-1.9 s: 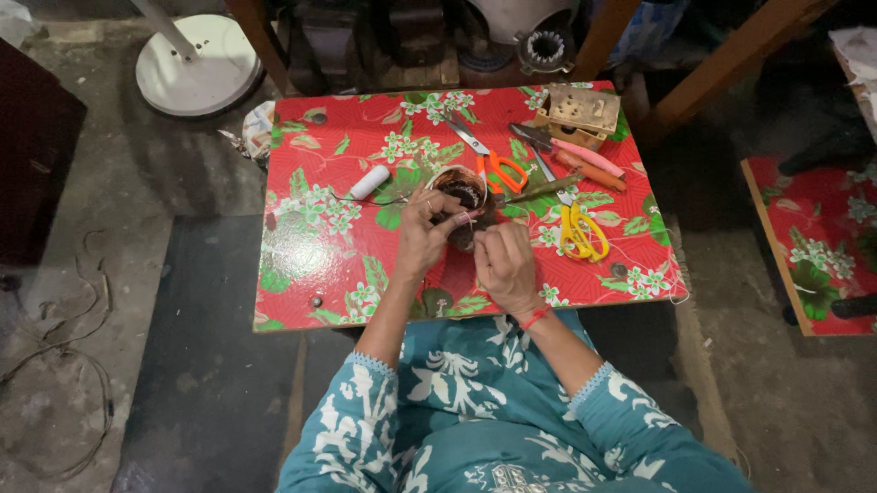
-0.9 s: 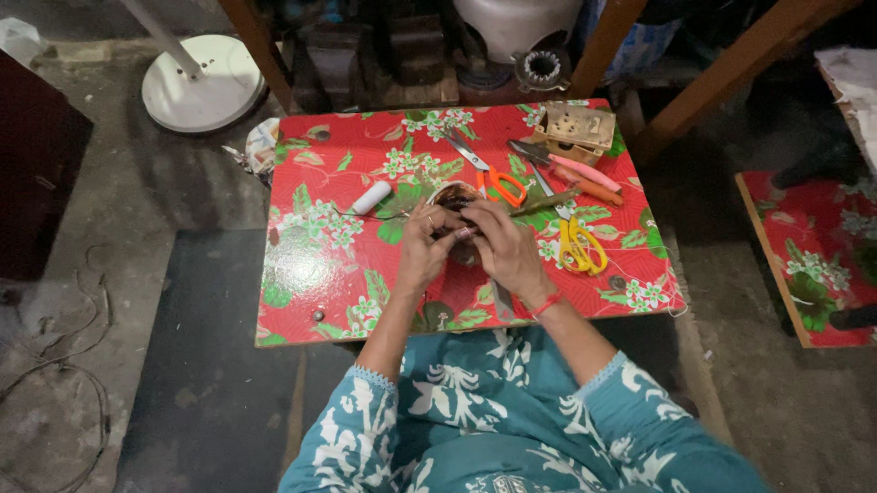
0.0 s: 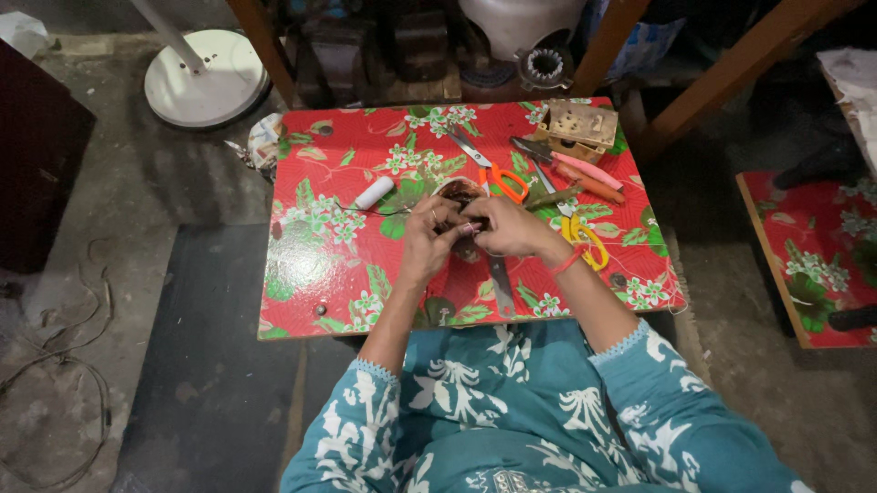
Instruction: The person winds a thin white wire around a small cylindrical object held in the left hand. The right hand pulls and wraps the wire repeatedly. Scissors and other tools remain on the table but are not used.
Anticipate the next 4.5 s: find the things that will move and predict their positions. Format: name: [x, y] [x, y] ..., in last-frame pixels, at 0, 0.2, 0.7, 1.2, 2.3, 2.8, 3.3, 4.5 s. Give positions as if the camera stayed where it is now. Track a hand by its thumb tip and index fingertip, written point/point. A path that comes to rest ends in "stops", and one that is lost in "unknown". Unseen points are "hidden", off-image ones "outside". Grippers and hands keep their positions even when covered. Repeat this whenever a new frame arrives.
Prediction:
thin white wire: [476, 233] [484, 244] [519, 211] [511, 240] [501, 222] [492, 211] [516, 213] [524, 209]
right hand: [476, 240]/[468, 228] [485, 221]/[467, 193] [678, 166]/[672, 141] [535, 210]/[538, 198] [545, 202]/[553, 194] [505, 212]/[510, 210] [620, 186]/[629, 184] [603, 197]/[611, 190]

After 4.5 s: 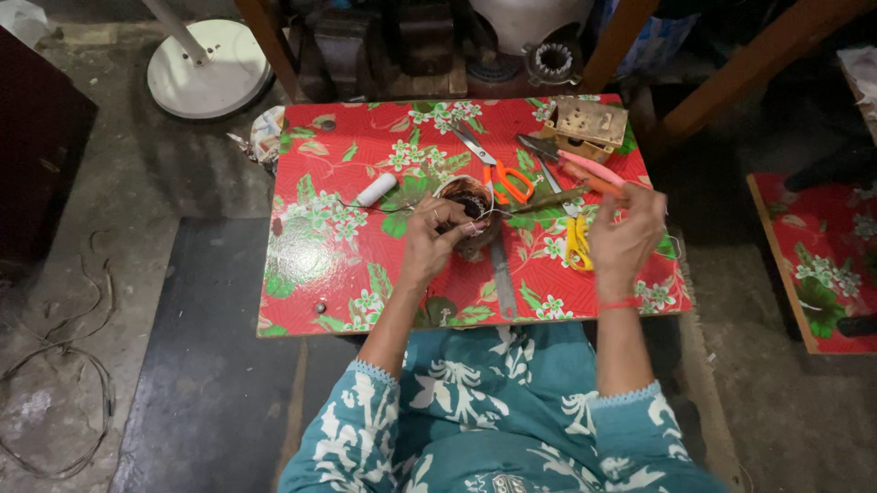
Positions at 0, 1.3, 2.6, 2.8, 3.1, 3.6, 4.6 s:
thin white wire: [528, 210] [491, 226] [485, 221] [486, 221] [504, 224] [579, 273] [604, 225]
right hand: [609, 199]/[617, 192] [487, 238]/[493, 233] [478, 243]/[470, 230] [491, 238]/[484, 235] [576, 220]/[555, 216] [828, 237]/[829, 228] [758, 210]/[752, 220]

